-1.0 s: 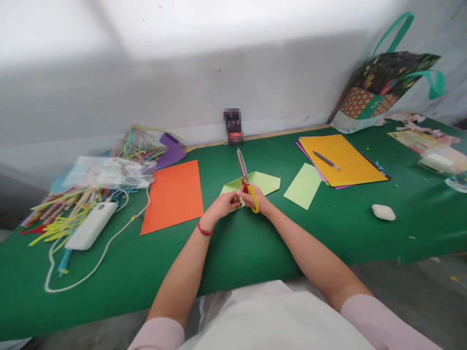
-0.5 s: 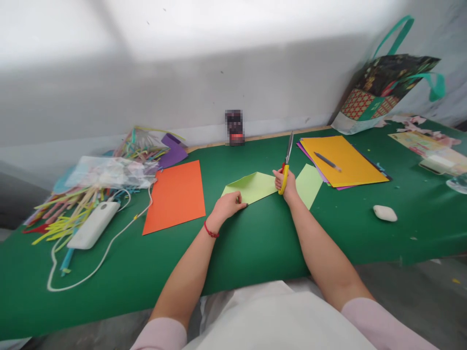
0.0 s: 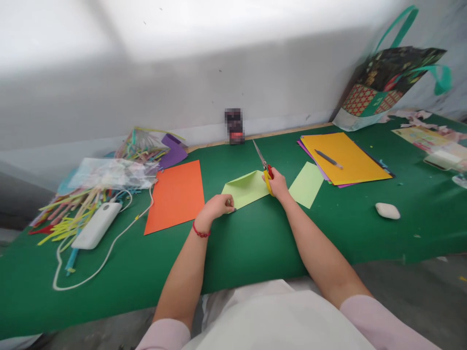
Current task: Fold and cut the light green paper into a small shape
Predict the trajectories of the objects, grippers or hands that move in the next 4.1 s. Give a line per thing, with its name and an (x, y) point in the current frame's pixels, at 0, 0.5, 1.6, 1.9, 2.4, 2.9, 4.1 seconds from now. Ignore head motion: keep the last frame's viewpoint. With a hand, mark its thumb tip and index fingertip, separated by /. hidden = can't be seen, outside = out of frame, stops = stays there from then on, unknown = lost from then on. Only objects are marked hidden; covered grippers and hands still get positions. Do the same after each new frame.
folded light green paper: (248, 190) (250, 190) (252, 200) (255, 207) (235, 189) (229, 179) (228, 182)
scissors with red and yellow handles: (266, 168) (278, 165) (287, 167) (285, 166) (284, 165) (278, 173) (280, 182)
left hand: (234, 210)/(232, 209) (236, 198)/(227, 204) (236, 186)/(233, 193) (247, 203)/(243, 188) (226, 187)/(226, 188) (222, 185)/(220, 182) (228, 189)/(235, 188)
right hand: (262, 176)/(268, 177) (271, 169)/(277, 174) (280, 171)/(285, 170) (278, 170)/(281, 171) (285, 172)/(282, 174) (282, 172)/(281, 176) (237, 204)/(230, 191)

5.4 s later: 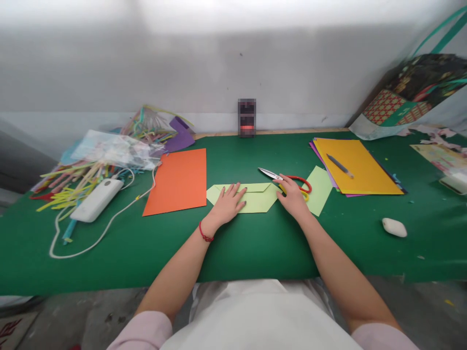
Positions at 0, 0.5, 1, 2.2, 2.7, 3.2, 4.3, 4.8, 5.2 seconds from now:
scissors with red and yellow handles: (285, 181) (289, 177) (297, 177) stops
right hand: (277, 191)/(272, 182) (291, 188)/(284, 179) (257, 203)/(249, 195) (256, 207)/(248, 199) (257, 206)/(250, 198) (257, 206)/(249, 199) (259, 209)/(250, 206) (265, 212)/(256, 212) (267, 214)/(262, 216)

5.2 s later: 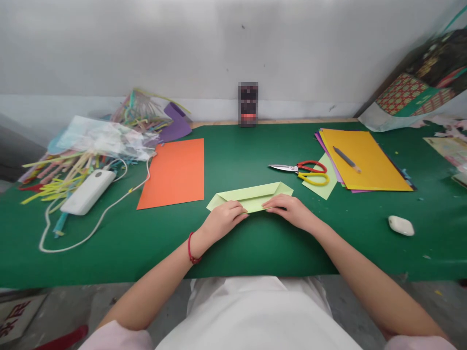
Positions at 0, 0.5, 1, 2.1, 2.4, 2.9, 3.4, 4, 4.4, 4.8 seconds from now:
left hand: (247, 214)/(246, 215) (240, 203)/(240, 203) (244, 215)/(251, 205) (239, 204)/(240, 198) (239, 206)/(241, 208) (245, 207)/(247, 201) (252, 215)/(252, 200) (256, 220)/(258, 204) unknown
right hand: (267, 209)/(262, 211) (263, 199)/(269, 198) stops

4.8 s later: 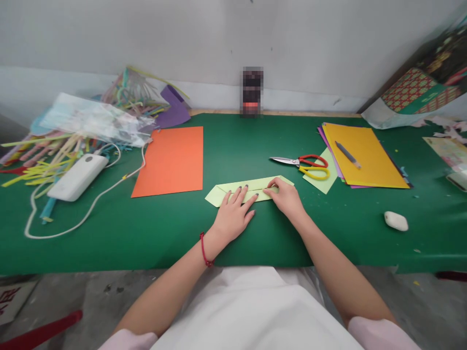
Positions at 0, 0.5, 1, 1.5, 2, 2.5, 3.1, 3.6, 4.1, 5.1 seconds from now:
left hand: (253, 210)/(256, 196) (255, 212)/(256, 196) (236, 196)/(234, 192) (228, 195)/(229, 189) (228, 195)/(230, 192) (253, 205)/(250, 187) (246, 198)/(248, 185) (244, 198)/(247, 183) unknown
right hand: (265, 190)/(268, 190) (266, 190)/(267, 189) (265, 190)/(267, 190) (265, 190)/(267, 191) (265, 189)/(267, 190) (265, 190)/(266, 190) (265, 189)/(266, 189) (264, 188)/(267, 188) (273, 185)/(274, 190) (274, 184)/(273, 188)

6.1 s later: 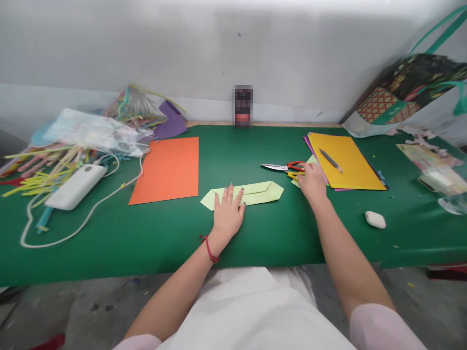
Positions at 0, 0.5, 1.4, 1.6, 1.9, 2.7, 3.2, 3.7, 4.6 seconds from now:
scissors with red and yellow handles: (290, 170) (289, 170) (289, 170) (288, 156) (273, 168) (270, 179) (284, 177) (292, 174) (305, 171)
right hand: (298, 173)/(295, 168) (297, 178)/(286, 171) (297, 175)/(293, 170) (290, 165)/(294, 161) (260, 166)/(263, 179) (252, 184)/(260, 188) (266, 182)/(273, 185) (275, 175)/(283, 183) (287, 174)/(296, 181)

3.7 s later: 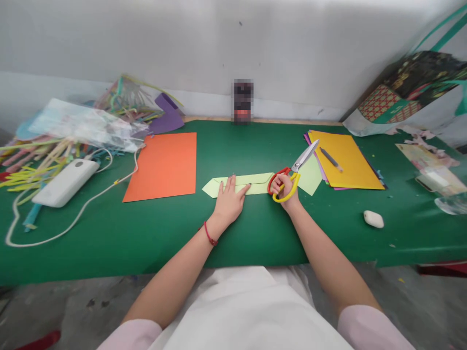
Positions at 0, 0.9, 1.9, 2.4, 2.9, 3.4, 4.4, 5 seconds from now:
scissors with red and yellow handles: (293, 172) (306, 170) (292, 172) (292, 171) (261, 171) (260, 173) (258, 171) (276, 171)
left hand: (243, 194)/(249, 184) (243, 192)/(246, 183) (231, 191)/(241, 186) (231, 192)/(238, 188) (231, 192)/(238, 187) (224, 189)/(237, 188) (224, 188)/(234, 180) (223, 189)/(231, 191)
right hand: (275, 173)/(283, 181) (287, 172)/(296, 179) (275, 180)/(284, 183) (276, 180)/(284, 184) (245, 182)/(254, 184) (243, 183)/(252, 185) (242, 180)/(251, 183) (259, 179)/(268, 184)

